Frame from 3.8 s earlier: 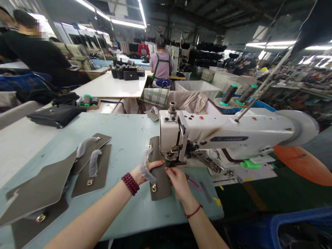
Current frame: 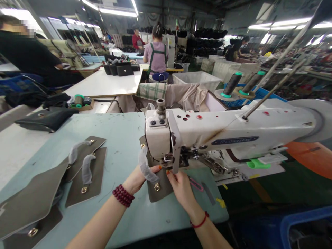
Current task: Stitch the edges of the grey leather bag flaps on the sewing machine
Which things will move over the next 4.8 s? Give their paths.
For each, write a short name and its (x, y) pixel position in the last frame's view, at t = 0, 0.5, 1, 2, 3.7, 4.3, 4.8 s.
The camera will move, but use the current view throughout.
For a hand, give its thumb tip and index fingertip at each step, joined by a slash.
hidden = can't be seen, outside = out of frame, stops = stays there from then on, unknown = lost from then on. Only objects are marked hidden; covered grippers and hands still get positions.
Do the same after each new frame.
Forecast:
grey leather flap with wrapped handle: (156, 172) (154, 166) (154, 168) (149, 162) (141, 173) (138, 176) (134, 185)
right hand: (168, 171)/(169, 182) (165, 174)/(165, 184) (167, 181)/(163, 194) (166, 174)/(162, 185) (169, 182)/(166, 188) (162, 169)/(163, 181) (165, 170)/(165, 181)

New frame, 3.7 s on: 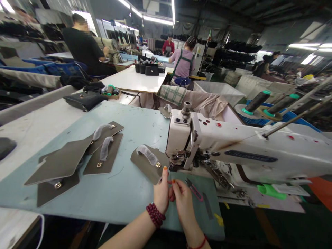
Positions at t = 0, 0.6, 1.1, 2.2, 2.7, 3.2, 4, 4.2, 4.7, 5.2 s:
grey leather flap with wrapped handle: (149, 165) (147, 166) (142, 172) (145, 160) (150, 158) (144, 162) (143, 158) (143, 158) (140, 166) hidden
left hand: (166, 171)/(168, 173) (158, 175)/(166, 157) (163, 179)/(168, 160) (167, 159)/(166, 157) (163, 159)/(159, 161) (164, 161)/(169, 172) (168, 160)/(162, 169) (167, 160)/(162, 169) (167, 160)/(167, 170) unknown
right hand: (173, 180)/(168, 185) (168, 166)/(167, 178) (171, 168)/(169, 178) (173, 166)/(166, 175) (172, 162)/(165, 169) (170, 172)/(165, 175) (154, 200)/(147, 206) (155, 200)/(148, 205) (156, 205)/(149, 209) (163, 208)/(159, 221)

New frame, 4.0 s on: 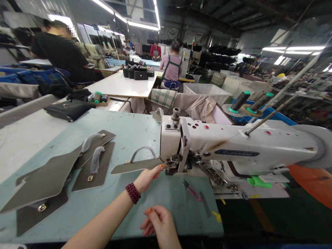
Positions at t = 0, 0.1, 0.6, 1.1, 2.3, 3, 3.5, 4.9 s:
grey leather flap with wrapped handle: (137, 165) (137, 166) (134, 175) hidden (145, 203) (150, 208) (160, 212) (163, 205)
right hand: (152, 207)/(145, 215) (153, 208)/(146, 214) (154, 212)/(148, 218) (161, 214)/(159, 228) (162, 170)/(161, 181) (164, 170)/(162, 181) (166, 172)/(164, 181) (166, 174)/(167, 186)

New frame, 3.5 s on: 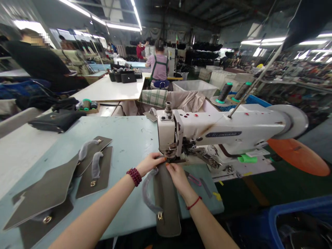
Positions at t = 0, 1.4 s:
left hand: (167, 158)/(166, 161) (160, 157)/(162, 156)

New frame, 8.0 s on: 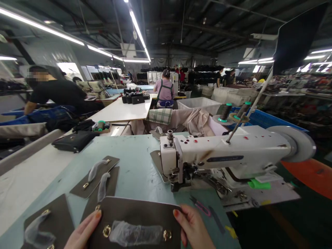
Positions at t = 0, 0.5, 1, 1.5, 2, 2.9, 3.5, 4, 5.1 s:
grey leather flap with wrapped handle: (139, 225) (150, 184) (158, 168) (158, 173) (157, 174) (157, 167) (154, 167) (148, 177) (153, 201)
left hand: (103, 217)/(105, 209) (152, 192)/(151, 189) (158, 176)/(158, 173) (158, 178)/(159, 177) (161, 184)/(160, 192) (161, 179)/(159, 188) (159, 181)/(155, 190) (160, 190)/(160, 196) (160, 169)/(161, 168)
right hand: (175, 209)/(175, 221) (166, 203)/(165, 207) (171, 187)/(169, 198) (170, 187)/(168, 195) (171, 188)/(168, 194) (170, 183)/(163, 192) (168, 182)/(161, 192) (168, 183)/(165, 197) (202, 206)/(199, 203)

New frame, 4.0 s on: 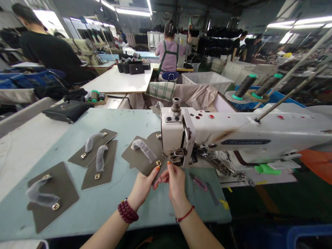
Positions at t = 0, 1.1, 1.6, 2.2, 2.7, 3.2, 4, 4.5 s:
grey leather flap with wrapped handle: (155, 140) (155, 140) (144, 133) (100, 162) (149, 111) hidden hidden hidden
grey leather flap with wrapped handle: (145, 156) (150, 184) (150, 184) (150, 184) (150, 184) (153, 178) (143, 176) (148, 171)
pink thread snips: (198, 182) (199, 182) (196, 186) (156, 171) (180, 178) (204, 185) stops
left hand: (160, 168)/(159, 172) (160, 147)/(161, 146) (145, 132)/(147, 132) (103, 155)/(103, 150) (140, 113)/(142, 111) unknown
right hand: (169, 161)/(164, 174) (201, 182)/(198, 179) (193, 187)/(192, 183) (160, 172)/(160, 173) unknown

